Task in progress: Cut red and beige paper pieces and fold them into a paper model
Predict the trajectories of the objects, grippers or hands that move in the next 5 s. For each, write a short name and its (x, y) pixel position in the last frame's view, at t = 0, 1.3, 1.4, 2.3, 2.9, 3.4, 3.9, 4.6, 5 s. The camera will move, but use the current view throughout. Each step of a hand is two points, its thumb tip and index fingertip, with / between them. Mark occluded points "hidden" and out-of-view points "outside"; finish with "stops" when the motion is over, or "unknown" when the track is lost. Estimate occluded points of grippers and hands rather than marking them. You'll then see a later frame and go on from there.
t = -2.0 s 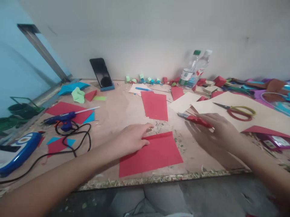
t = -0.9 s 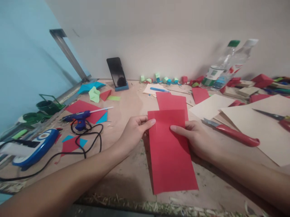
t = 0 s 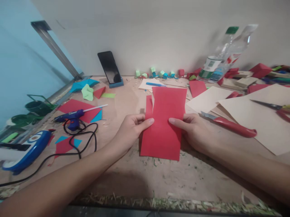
red paper sheet: (164, 125) (173, 120) (173, 120) (165, 127) (169, 128) (172, 121) (192, 109) (176, 112) (182, 106)
narrow red paper strip: (148, 112) (149, 112) (149, 111) (110, 105) stops
left hand: (159, 120)/(159, 122) (157, 121)/(153, 129) (157, 122)/(152, 130) (142, 101)/(138, 114) (156, 121)/(152, 113) (166, 146)/(167, 145) (163, 135)/(163, 138) (164, 127)/(155, 123) (168, 130)/(161, 138)
right hand: (167, 118)/(164, 120) (174, 111)/(172, 112) (175, 110)/(172, 111) (166, 126)/(163, 129) (165, 122)/(165, 127) (173, 121)/(174, 122) unknown

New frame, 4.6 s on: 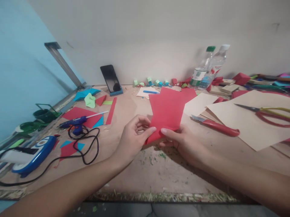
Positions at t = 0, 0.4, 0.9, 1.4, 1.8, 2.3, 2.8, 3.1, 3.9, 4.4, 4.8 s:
red paper sheet: (167, 115) (172, 110) (174, 109) (175, 105) (176, 105) (176, 105) (174, 106) (175, 106) (175, 113) (172, 116) (171, 116)
left hand: (158, 127)/(150, 124) (161, 131)/(156, 138) (162, 135)/(158, 144) (161, 142)/(157, 151) (161, 152)/(157, 151) (161, 146)/(159, 151) (162, 138)/(158, 149) (160, 138)/(159, 147) (164, 145)/(160, 146) (165, 143)/(162, 147) (163, 140)/(162, 150)
right hand: (160, 129)/(155, 127) (163, 125)/(160, 129) (164, 124)/(164, 125) (167, 121)/(166, 123) (168, 119)/(167, 119) (168, 118)/(168, 121) (166, 120)/(169, 124) (166, 119)/(169, 123) (171, 115)/(172, 117) (168, 118)/(172, 122) (167, 118)/(171, 124)

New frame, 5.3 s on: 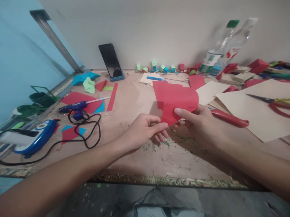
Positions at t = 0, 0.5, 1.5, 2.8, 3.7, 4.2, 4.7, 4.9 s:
red paper sheet: (179, 104) (174, 106) (168, 105) (160, 152) (139, 135) (157, 141) (162, 139) (160, 138)
left hand: (169, 125)/(167, 135) (167, 120)/(165, 127) (162, 113)/(160, 118) (180, 131)/(174, 134) (148, 114)/(141, 122) (154, 119)/(149, 126) (151, 118)/(161, 108) (153, 117)/(163, 117)
right hand: (174, 109)/(173, 113) (168, 116)/(173, 124) (172, 110)/(170, 122) (170, 143)/(182, 153) (169, 120)/(173, 128) (171, 108)/(174, 118) (174, 107)/(181, 120) (172, 109)/(179, 122)

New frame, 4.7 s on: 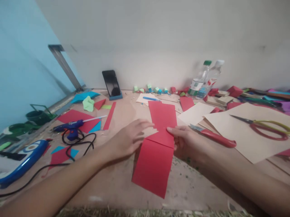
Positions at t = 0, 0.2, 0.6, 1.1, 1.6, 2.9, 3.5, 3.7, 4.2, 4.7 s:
red paper sheet: (155, 162) (153, 161) (152, 122) (162, 126) (163, 155) (161, 156) (162, 172) (162, 172) (159, 161) (161, 166)
left hand: (145, 139)/(154, 129) (146, 139)/(156, 139) (151, 132)/(148, 136) (154, 135)/(148, 137) (148, 134)/(150, 134) (153, 137)/(153, 147) (157, 146)/(157, 154) (157, 146)/(156, 155) (153, 139)/(148, 147) (156, 142)/(153, 149)
right hand: (165, 129)/(173, 141) (164, 131)/(170, 143) (169, 122)/(168, 131) (162, 136)/(166, 142) (163, 134)/(159, 133) (162, 137)/(165, 146) (157, 147)/(158, 153) (158, 147)/(157, 154) (160, 138)/(162, 148) (159, 141)/(163, 153)

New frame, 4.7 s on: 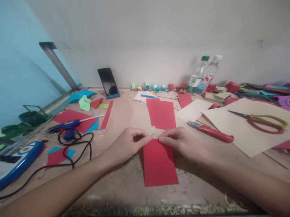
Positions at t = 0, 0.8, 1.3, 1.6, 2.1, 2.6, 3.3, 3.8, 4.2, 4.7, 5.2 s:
red utility knife: (212, 132) (212, 132) (212, 132) (212, 132) (212, 132) (212, 132) (212, 132) (212, 132) (209, 129) (204, 127) (162, 158)
red paper sheet: (160, 162) (157, 160) (159, 151) (160, 150) (153, 127) (154, 125) (159, 128) (150, 153) (152, 150) (150, 148) (162, 155)
left hand: (154, 139)/(152, 146) (152, 136)/(150, 145) (146, 133)/(150, 130) (147, 138)/(155, 135) (145, 127)/(145, 130) (148, 131)/(148, 128) (150, 136)/(145, 123) (143, 147)/(146, 128) (129, 157)/(134, 161) (149, 216)/(146, 175) outside/(146, 181)
right hand: (157, 138)/(162, 150) (156, 139)/(162, 150) (159, 129)/(164, 140) (160, 126)/(165, 138) (162, 127)/(155, 133) (157, 139)/(151, 134) (157, 132)/(158, 138) (174, 115)/(173, 111) (205, 129)/(199, 125) (206, 133)/(198, 127) (161, 165)/(150, 159)

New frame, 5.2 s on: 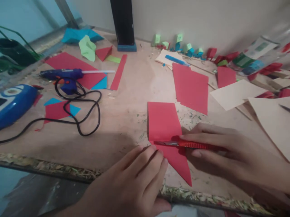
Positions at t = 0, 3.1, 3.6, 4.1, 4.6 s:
red utility knife: (193, 145) hidden (248, 133) hidden hidden
red paper sheet: (166, 131) (162, 142) (162, 142) (151, 120) (157, 107)

